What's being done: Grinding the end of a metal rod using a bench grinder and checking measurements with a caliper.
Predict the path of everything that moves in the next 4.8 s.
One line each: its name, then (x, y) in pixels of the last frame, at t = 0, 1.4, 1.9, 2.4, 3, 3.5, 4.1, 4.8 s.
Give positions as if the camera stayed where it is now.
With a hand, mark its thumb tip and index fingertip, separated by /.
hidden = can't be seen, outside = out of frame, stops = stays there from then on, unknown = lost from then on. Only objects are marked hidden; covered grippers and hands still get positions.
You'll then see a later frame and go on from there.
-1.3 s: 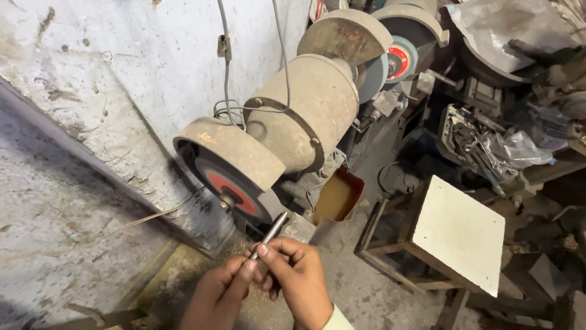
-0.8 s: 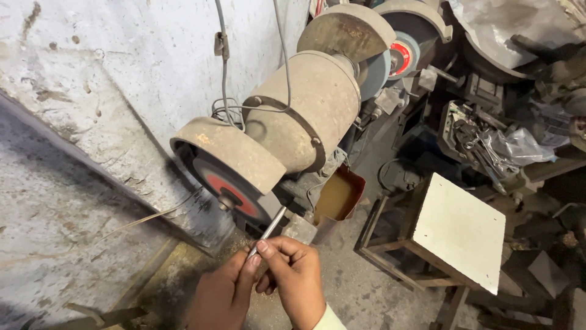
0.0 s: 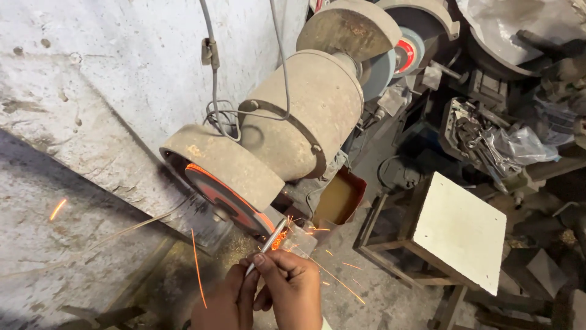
metal rod: (265, 248) (256, 252) (254, 258) (255, 246) stops

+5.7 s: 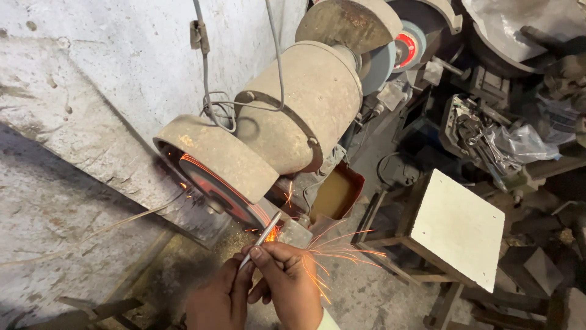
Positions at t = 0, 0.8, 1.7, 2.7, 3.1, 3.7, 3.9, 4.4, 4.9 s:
metal rod: (258, 244) (253, 247) (255, 241) (257, 243) (256, 246) (253, 248) (251, 254) (257, 243) (257, 241)
left hand: (250, 264)/(245, 251) (247, 274)/(242, 255) (246, 262)/(246, 252) (247, 265)/(245, 258) (246, 269)/(243, 258) (245, 273)/(239, 263) (247, 283)/(250, 280) (245, 271)/(250, 274) (245, 264)/(247, 260)
right hand: (256, 250)/(244, 254) (254, 260)/(241, 264) (258, 250)/(244, 253) (257, 250)/(242, 255) (256, 254)/(241, 261) (252, 259)/(241, 261) (253, 262)/(243, 265) (259, 250)/(245, 251) (257, 250)/(242, 255)

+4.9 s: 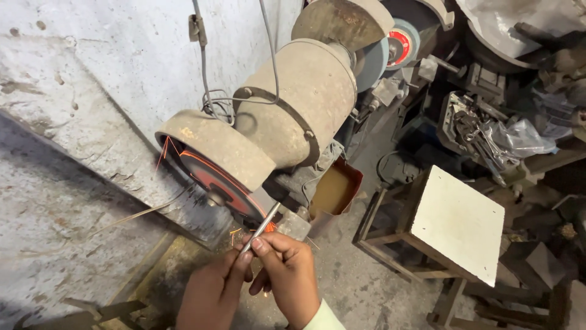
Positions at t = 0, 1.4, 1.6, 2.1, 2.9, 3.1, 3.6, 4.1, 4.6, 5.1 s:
metal rod: (257, 234) (255, 238) (255, 239) (255, 241) (249, 254) (246, 269) (314, 214) (342, 191) (360, 233) (287, 260)
left hand: (246, 257)/(248, 254) (243, 265)/(239, 252) (247, 264)/(241, 253) (246, 265)/(240, 254) (246, 274)/(248, 273) (252, 278)/(249, 277) (196, 317)/(186, 314) outside (254, 300)/(251, 294) (269, 303)/(267, 301)
right hand: (257, 241)/(243, 247) (250, 246)/(242, 245) (251, 247)/(240, 250) (251, 248)/(241, 251) (254, 260)/(240, 255) (255, 271)/(243, 266) (355, 189)/(356, 184) (347, 196)/(348, 194) (364, 247)/(358, 237) (272, 290)/(264, 279)

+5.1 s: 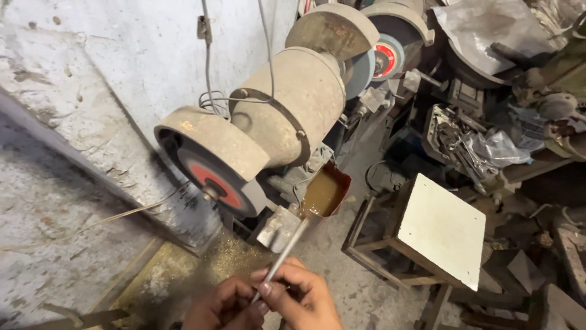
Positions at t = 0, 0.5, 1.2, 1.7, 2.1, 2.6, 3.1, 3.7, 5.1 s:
metal rod: (279, 260) (242, 260) (241, 235) (243, 233) (245, 233) (246, 235) stops
left hand: (261, 304)/(259, 303) (236, 289)/(246, 291) (228, 262)/(235, 276) (231, 257)/(228, 267) (233, 262)/(229, 253) (235, 263)/(231, 255) (232, 269)/(227, 265) (229, 273)/(225, 274) (231, 269)/(225, 262)
right hand: (266, 288)/(257, 277) (243, 268)/(230, 268) (239, 245)/(229, 251) (242, 243)/(232, 252) (242, 244)/(230, 249) (243, 243)/(229, 249) (239, 248)/(226, 253) stops

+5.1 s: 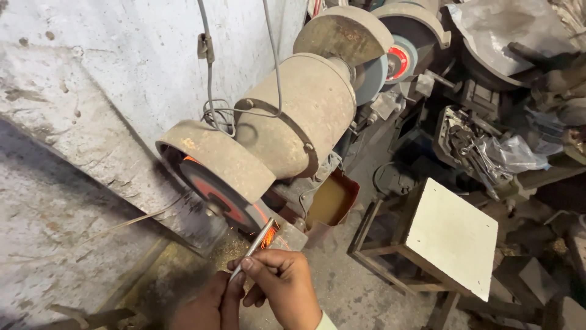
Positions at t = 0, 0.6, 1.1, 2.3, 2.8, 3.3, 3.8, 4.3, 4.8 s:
metal rod: (252, 249) (252, 260) (252, 246) (258, 240) (258, 255) (254, 258) (251, 261) (254, 265) (255, 290)
steel caliper: hidden hidden hidden hidden hidden hidden (486, 273) (412, 307) (384, 313)
left hand: (238, 279)/(232, 270) (246, 284)/(246, 271) (242, 276)/(246, 288) (246, 266)/(243, 252) (246, 278)/(246, 295) (243, 283)/(244, 303) (239, 286)/(241, 308) (256, 297)/(261, 282) (281, 327)/(270, 302)
right hand: (246, 260)/(235, 267) (248, 268)/(246, 275) (252, 258)/(238, 264) (254, 250)/(241, 259) (441, 259)/(405, 245) (565, 308)/(522, 280) (535, 295)/(496, 262) (394, 299)/(388, 297) (333, 310)/(341, 310)

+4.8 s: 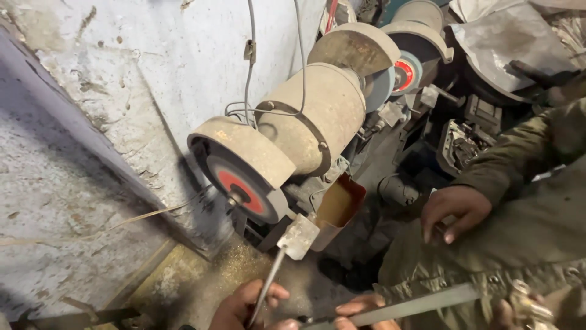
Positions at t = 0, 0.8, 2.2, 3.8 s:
metal rod: (266, 286) (268, 315) (382, 268) hidden
steel caliper: (389, 313) hidden hidden (304, 324)
left hand: (290, 322)/(280, 298) outside (409, 290)/(416, 289) unknown
right hand: (340, 310)/(348, 309) (477, 291)/(451, 288) unknown

